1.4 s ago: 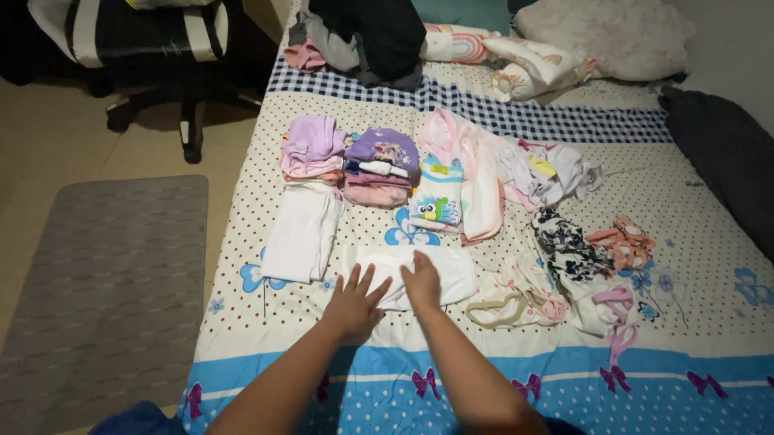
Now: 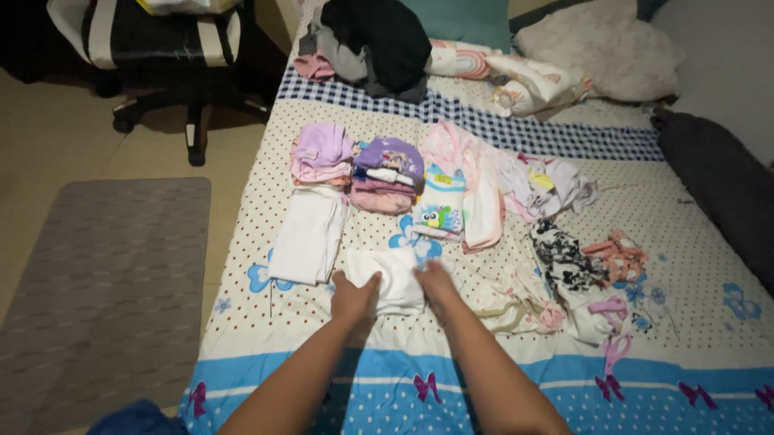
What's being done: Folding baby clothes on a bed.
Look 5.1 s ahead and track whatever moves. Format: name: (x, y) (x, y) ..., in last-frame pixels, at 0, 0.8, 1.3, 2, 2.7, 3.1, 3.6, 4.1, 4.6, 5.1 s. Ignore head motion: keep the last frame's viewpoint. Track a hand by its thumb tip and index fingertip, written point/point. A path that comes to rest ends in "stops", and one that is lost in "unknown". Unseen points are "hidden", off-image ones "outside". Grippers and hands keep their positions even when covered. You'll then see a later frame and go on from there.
white baby garment: (385, 280) (391, 277) (400, 259) (390, 250) (374, 275) (365, 277) (370, 278) (383, 283) hidden hidden
stack of folded clothes with lilac top: (322, 155) (322, 155) (322, 155) (322, 155) (322, 155) (323, 149) (312, 136) (364, 195) (374, 257) (389, 261)
left hand: (376, 276)/(341, 272) (370, 271)/(366, 251) (346, 226)/(381, 228) (344, 242)/(362, 237) (360, 264)/(365, 274) (356, 262)/(361, 271) (354, 267)/(358, 272) (351, 266)/(358, 282) (352, 256)/(361, 252) (381, 257)/(347, 252)
right hand: (416, 272)/(423, 260) (423, 260)/(407, 261) (414, 242)/(413, 231) (409, 254)/(409, 238) (329, 192)/(341, 154) (316, 188)/(315, 142) (317, 150)/(325, 121) (387, 229)/(387, 194) (370, 302)/(367, 260) (407, 253)/(395, 259)

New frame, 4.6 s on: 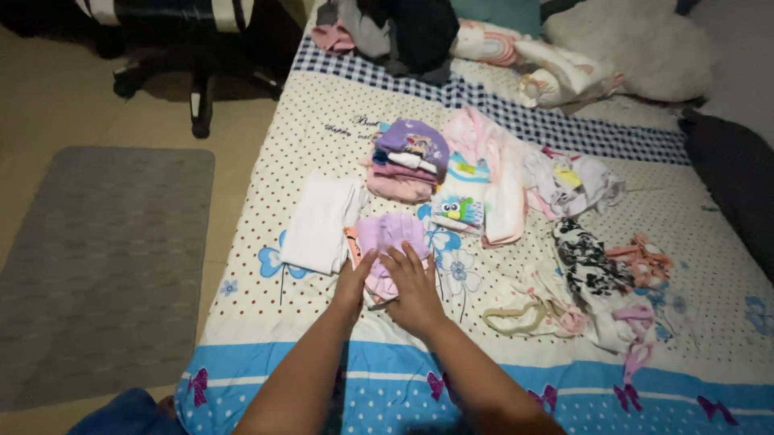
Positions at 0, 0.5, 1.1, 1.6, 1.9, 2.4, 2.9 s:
stack of folded clothes with lilac top: (389, 251) (404, 256) (332, 124) (338, 127) (342, 133) (347, 137) (347, 137)
left hand: (365, 248)/(373, 244) (395, 251)/(358, 243) (323, 125)/(302, 93) (348, 145)/(358, 111) (364, 153)/(368, 114) (428, 299)/(435, 253) (420, 297)/(427, 254)
right hand: (382, 298)/(382, 254) (423, 248)/(408, 253) (340, 121)/(362, 128) (360, 165)/(361, 159) (462, 226)/(456, 222) (444, 267)/(472, 242) (441, 274)/(449, 249)

